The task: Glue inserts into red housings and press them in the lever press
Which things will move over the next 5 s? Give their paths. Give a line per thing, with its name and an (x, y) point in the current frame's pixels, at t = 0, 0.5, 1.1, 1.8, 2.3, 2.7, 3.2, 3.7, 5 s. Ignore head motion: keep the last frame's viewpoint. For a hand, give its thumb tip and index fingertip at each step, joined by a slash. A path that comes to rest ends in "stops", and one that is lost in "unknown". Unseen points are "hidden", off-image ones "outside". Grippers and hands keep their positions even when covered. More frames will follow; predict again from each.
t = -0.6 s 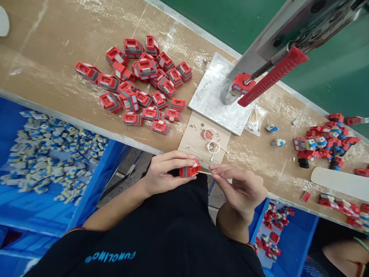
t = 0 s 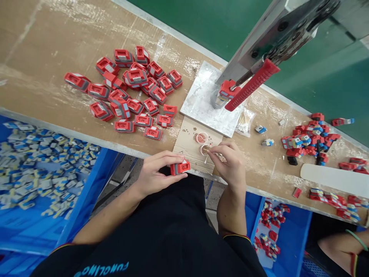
red toy housing: (180, 167) (183, 170) (181, 172) (180, 171) (180, 171) (180, 171) (179, 170) (175, 164) (189, 169)
grey, blue and yellow insert: (268, 142) (268, 142) (268, 142) (268, 142) (268, 142) (268, 142) (268, 142) (268, 142) (220, 185)
wooden cotton swab: (207, 156) (198, 172) (196, 170) (195, 173) (196, 174) (199, 174) (199, 174) (206, 157) (207, 157)
left hand: (188, 174)/(187, 162) (193, 180)/(190, 165) (191, 180)/(188, 166) (189, 177)/(187, 166) (189, 176)/(187, 166) (188, 176)/(186, 165) (188, 177)/(185, 164) (181, 178)/(177, 159) (184, 175)/(192, 160)
right hand: (210, 150)/(208, 154) (204, 173)/(209, 180) (202, 171)/(205, 177) (201, 171)/(203, 182) (200, 173)/(204, 182) (205, 172)/(209, 183) (211, 173)/(216, 179) (205, 152)/(207, 154) (226, 198)/(215, 174)

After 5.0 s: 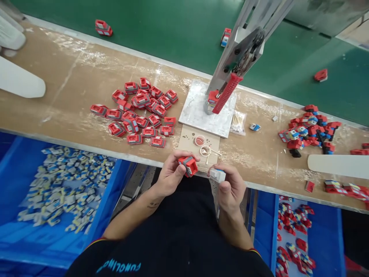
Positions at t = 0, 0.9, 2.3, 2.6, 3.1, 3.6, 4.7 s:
red toy housing: (189, 165) (196, 176) (133, 164) (143, 153) (197, 83) (218, 93) (216, 95)
red toy housing with insert: (213, 98) (213, 98) (213, 98) (233, 106) hidden hidden (286, 91)
grey, blue and yellow insert: (217, 175) (206, 181) (139, 165) (153, 155) hidden hidden hidden
red press lever handle: (227, 94) (227, 94) (227, 94) (227, 94) (227, 94) (270, 83) (247, 77)
left hand: (184, 168)/(191, 157) (199, 189)/(203, 165) (151, 170)/(143, 155) (154, 156)/(147, 146) (198, 98)/(199, 89) (214, 104)/(215, 96) (215, 105)/(219, 99)
right hand: (222, 184)/(212, 168) (211, 185)/(200, 156) (225, 98)/(234, 93) (229, 99)/(232, 99) (264, 47)/(275, 40) unknown

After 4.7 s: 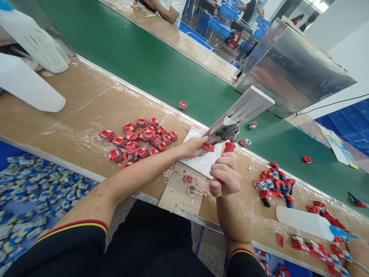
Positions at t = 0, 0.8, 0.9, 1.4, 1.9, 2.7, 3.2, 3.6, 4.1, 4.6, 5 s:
red toy housing: (183, 105) (193, 111) (195, 114) (172, 186) (180, 200) (176, 201) (174, 201) (173, 195) (177, 198) stops
wooden cotton swab: (193, 196) (193, 196) (193, 196) (192, 201) (190, 208) (184, 209) (187, 208) (194, 196) (187, 205) stops
red press lever handle: (229, 148) (217, 151) stops
left hand: (206, 151)/(210, 147) (193, 114)/(196, 111) (192, 114)/(194, 112) (166, 191)/(167, 177) (183, 213)/(181, 200) (181, 212)/(181, 201) (179, 209)/(180, 202) (174, 202)/(176, 195) (179, 210)/(180, 198) stops
right hand: (210, 184)/(205, 177) (220, 210)/(212, 210) (215, 202)/(212, 199) (192, 192)/(189, 193) (196, 206)/(196, 208) (188, 206)/(189, 209) (190, 207)/(191, 209) (199, 191)/(197, 195) (193, 205)/(194, 209) (189, 203)/(189, 209) (190, 203)/(190, 209)

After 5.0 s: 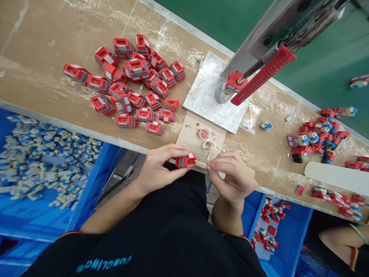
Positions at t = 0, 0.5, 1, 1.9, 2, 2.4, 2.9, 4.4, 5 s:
red toy housing: (235, 82) (235, 82) (235, 82) (235, 82) (235, 82) (235, 82) (235, 82) (230, 95) (283, 102)
red toy housing: (186, 160) (187, 161) (184, 157) (196, 157) (203, 160) (196, 163) (193, 162) (115, 151) (134, 131)
grey, blue and yellow insert: (266, 125) (266, 125) (266, 125) (267, 160) (260, 170) (223, 179) (199, 170) (138, 151) (153, 133)
wooden cotton swab: (201, 162) (196, 169) (210, 153) stops
left hand: (191, 165)/(193, 156) (191, 167)/(194, 158) (187, 167)/(185, 155) (193, 164)/(196, 141) (198, 167)/(205, 142) (191, 167)/(197, 152) (194, 167)/(197, 149) (138, 157)/(136, 130) (159, 140)/(149, 115)
right hand: (207, 162)/(207, 170) (201, 170)/(201, 176) (212, 152)/(212, 151) (266, 166)/(263, 151) (262, 174)/(261, 156) (210, 185)/(225, 165) (193, 176)/(199, 157) (223, 98)/(236, 84) (266, 102)/(274, 92)

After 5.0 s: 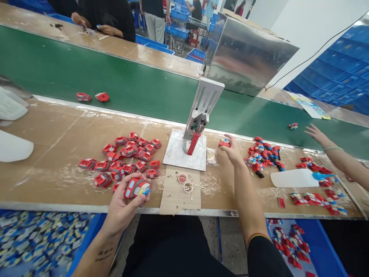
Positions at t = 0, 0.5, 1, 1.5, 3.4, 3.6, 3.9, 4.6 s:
red toy housing: (225, 142) (214, 124) (242, 134) stops
red toy housing: (134, 189) (122, 201) (150, 162) (180, 142) (188, 143) stops
red toy housing: (84, 97) (84, 97) (84, 97) (84, 97) (130, 101) (137, 105) (129, 109) (171, 212)
grey, blue and yellow insert: (144, 189) (133, 200) hidden hidden hidden hidden hidden hidden
wooden cotton swab: (191, 192) (191, 192) (191, 192) (191, 192) (191, 192) (191, 192) (191, 192) (198, 199)
red press lever handle: (194, 143) (194, 143) (194, 143) (221, 79) (194, 143) stops
left hand: (147, 191)/(140, 178) (137, 198)/(128, 187) (163, 167)/(159, 153) (182, 150)/(181, 140) (140, 105)/(135, 100) (147, 108)/(137, 106) (139, 114)/(123, 105) (180, 219)/(173, 206)
right hand: (216, 145)/(218, 138) (209, 123)/(211, 119) (203, 150)/(201, 147) (233, 104)/(209, 82) unknown

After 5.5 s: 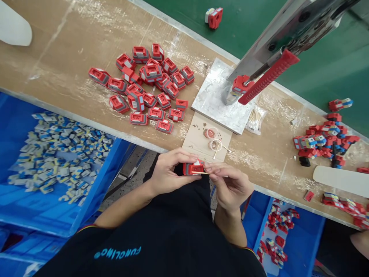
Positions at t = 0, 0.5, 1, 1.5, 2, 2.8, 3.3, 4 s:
wooden cotton swab: (202, 173) (204, 173) (205, 172) (204, 171) (219, 145) (204, 164) stops
left hand: (203, 177)/(199, 163) (201, 175)/(199, 164) (200, 173)/(198, 163) (198, 171)/(198, 163) (197, 168)/(197, 160) (200, 170)/(198, 160) (200, 170)/(197, 160) (197, 167)/(196, 160)
right hand: (209, 173)/(210, 175) (210, 171)/(211, 172) (212, 170)/(211, 172) (210, 175)/(205, 175) (225, 147)/(220, 146) (213, 162)/(210, 159) (209, 162)/(206, 159) (208, 165)/(205, 166)

